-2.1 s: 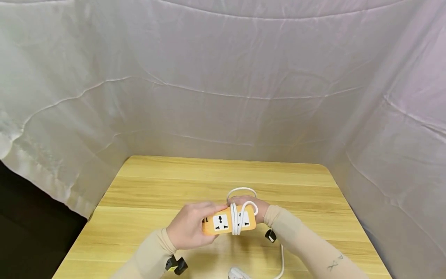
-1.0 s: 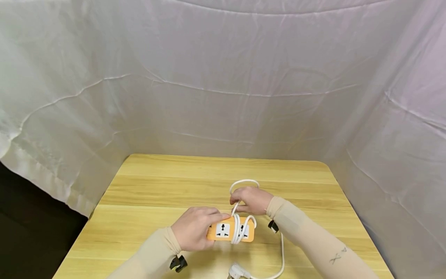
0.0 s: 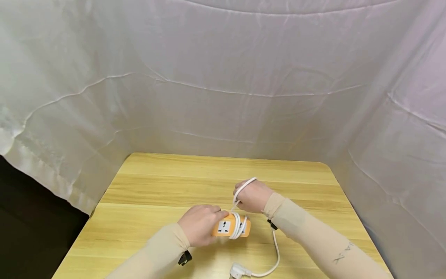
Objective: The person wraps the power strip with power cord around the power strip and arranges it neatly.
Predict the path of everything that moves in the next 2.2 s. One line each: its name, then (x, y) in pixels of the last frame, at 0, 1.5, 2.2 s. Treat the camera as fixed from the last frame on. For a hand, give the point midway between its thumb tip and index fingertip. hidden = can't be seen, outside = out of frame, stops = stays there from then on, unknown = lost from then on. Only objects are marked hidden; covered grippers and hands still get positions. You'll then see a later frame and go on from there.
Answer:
orange power strip with white cord: (229, 226) (218, 204) hidden
left hand: (225, 226) (209, 206) unknown
right hand: (241, 201) (244, 188) unknown

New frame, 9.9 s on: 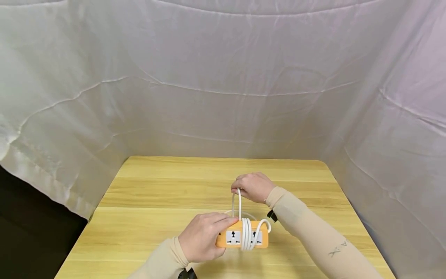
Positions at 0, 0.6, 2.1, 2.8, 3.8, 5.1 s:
orange power strip with white cord: (242, 234) (238, 236) (221, 218) (219, 209) (214, 195) (224, 200)
left hand: (233, 232) (230, 234) (213, 221) (213, 214) (210, 202) (219, 204)
right hand: (234, 191) (231, 191) (239, 188) (237, 212) (238, 233) (233, 233)

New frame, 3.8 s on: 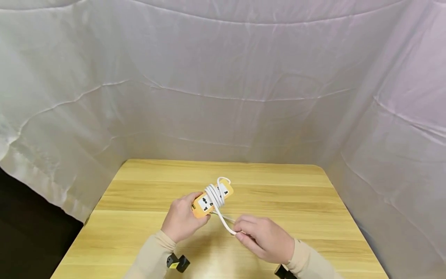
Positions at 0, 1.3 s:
orange power strip with white cord: (212, 198) (222, 203)
left hand: (208, 205) (217, 207)

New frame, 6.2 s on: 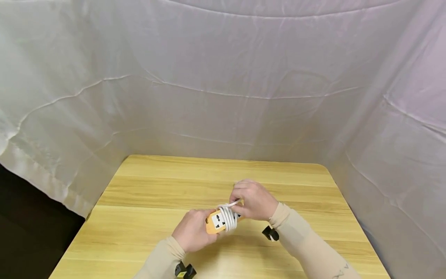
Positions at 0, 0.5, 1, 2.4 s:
orange power strip with white cord: (224, 219) (220, 209) (221, 205) (215, 201)
left hand: (220, 225) (217, 214) (217, 213) (207, 209)
right hand: (232, 206) (233, 209) (230, 219) (241, 235)

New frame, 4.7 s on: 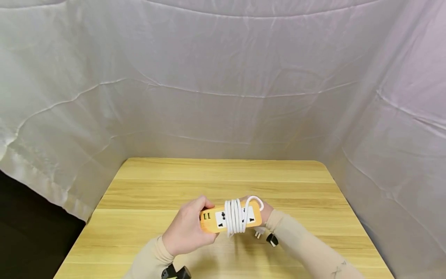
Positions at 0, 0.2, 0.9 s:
orange power strip with white cord: (231, 217) (233, 220) (240, 235)
left hand: (216, 222) (219, 225) (224, 235)
right hand: (238, 215) (233, 214) (232, 199)

